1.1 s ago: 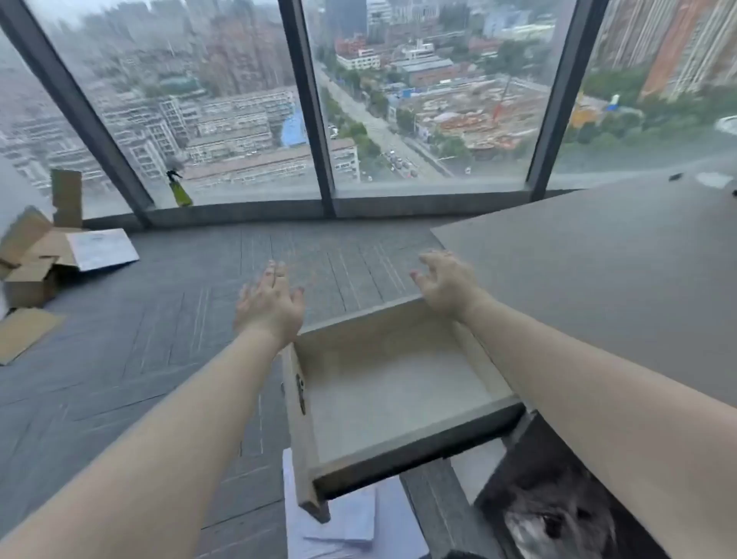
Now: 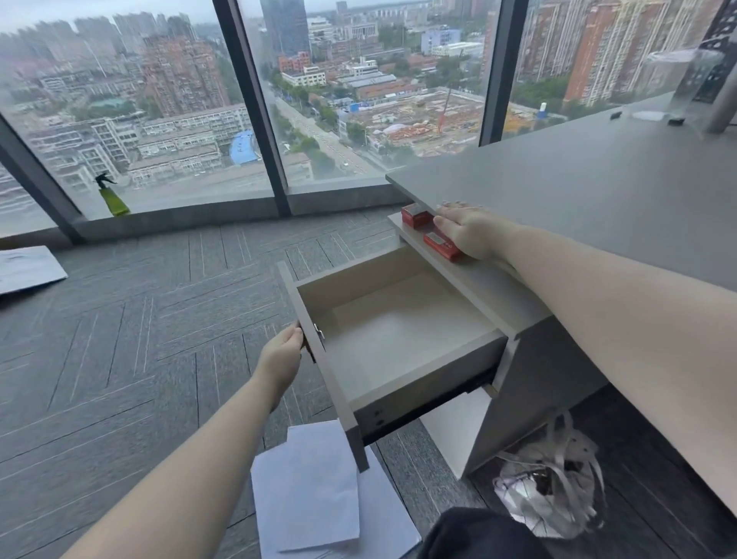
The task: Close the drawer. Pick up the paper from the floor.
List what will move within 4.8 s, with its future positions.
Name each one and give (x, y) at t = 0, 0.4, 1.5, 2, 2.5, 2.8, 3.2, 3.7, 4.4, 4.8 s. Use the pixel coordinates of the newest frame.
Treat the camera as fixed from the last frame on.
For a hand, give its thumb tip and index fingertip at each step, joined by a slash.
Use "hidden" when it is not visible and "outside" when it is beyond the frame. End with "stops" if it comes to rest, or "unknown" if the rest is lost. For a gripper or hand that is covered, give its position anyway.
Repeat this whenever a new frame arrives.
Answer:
grey drawer with combination lock: (326, 367) (409, 328) (454, 304) (467, 300) stops
stack of white paper sheets: (322, 493) (322, 493) (322, 493) (322, 493) (322, 493) (322, 493) (322, 493) (322, 493) (342, 482) (346, 480)
left hand: (301, 331)/(313, 320) (380, 307)/(382, 289) (425, 279)/(422, 284) (417, 278)/(416, 288) (411, 297)/(403, 289) (331, 338)/(327, 344) (292, 435)/(285, 437) (297, 498)/(261, 499) (328, 501)/(299, 512) (329, 497)/(314, 498)
right hand: (436, 218)/(438, 205) (437, 208)/(429, 197) (436, 206)/(428, 197) (435, 205)/(427, 199) (435, 210)/(429, 196) (363, 255)/(367, 256) (333, 386)/(340, 385) (360, 453)/(372, 440) (367, 478)/(384, 469) (376, 470)/(375, 457)

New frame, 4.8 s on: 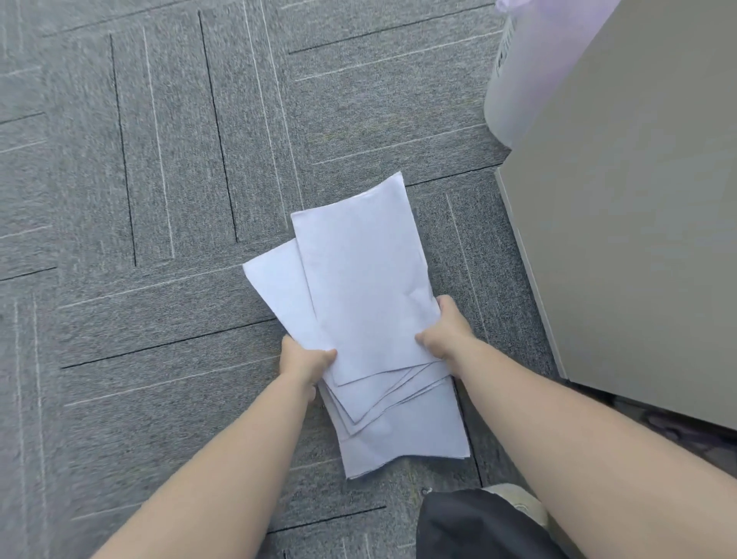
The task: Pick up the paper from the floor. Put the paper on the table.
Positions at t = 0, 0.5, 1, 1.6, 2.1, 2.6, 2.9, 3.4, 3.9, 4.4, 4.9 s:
stack of white paper sheets: (366, 325) (317, 146) hidden hidden hidden hidden hidden hidden hidden hidden hidden
left hand: (333, 348)/(311, 337) (267, 221)/(262, 197) unknown
right hand: (424, 334)/(424, 308) (416, 223)/(398, 182) unknown

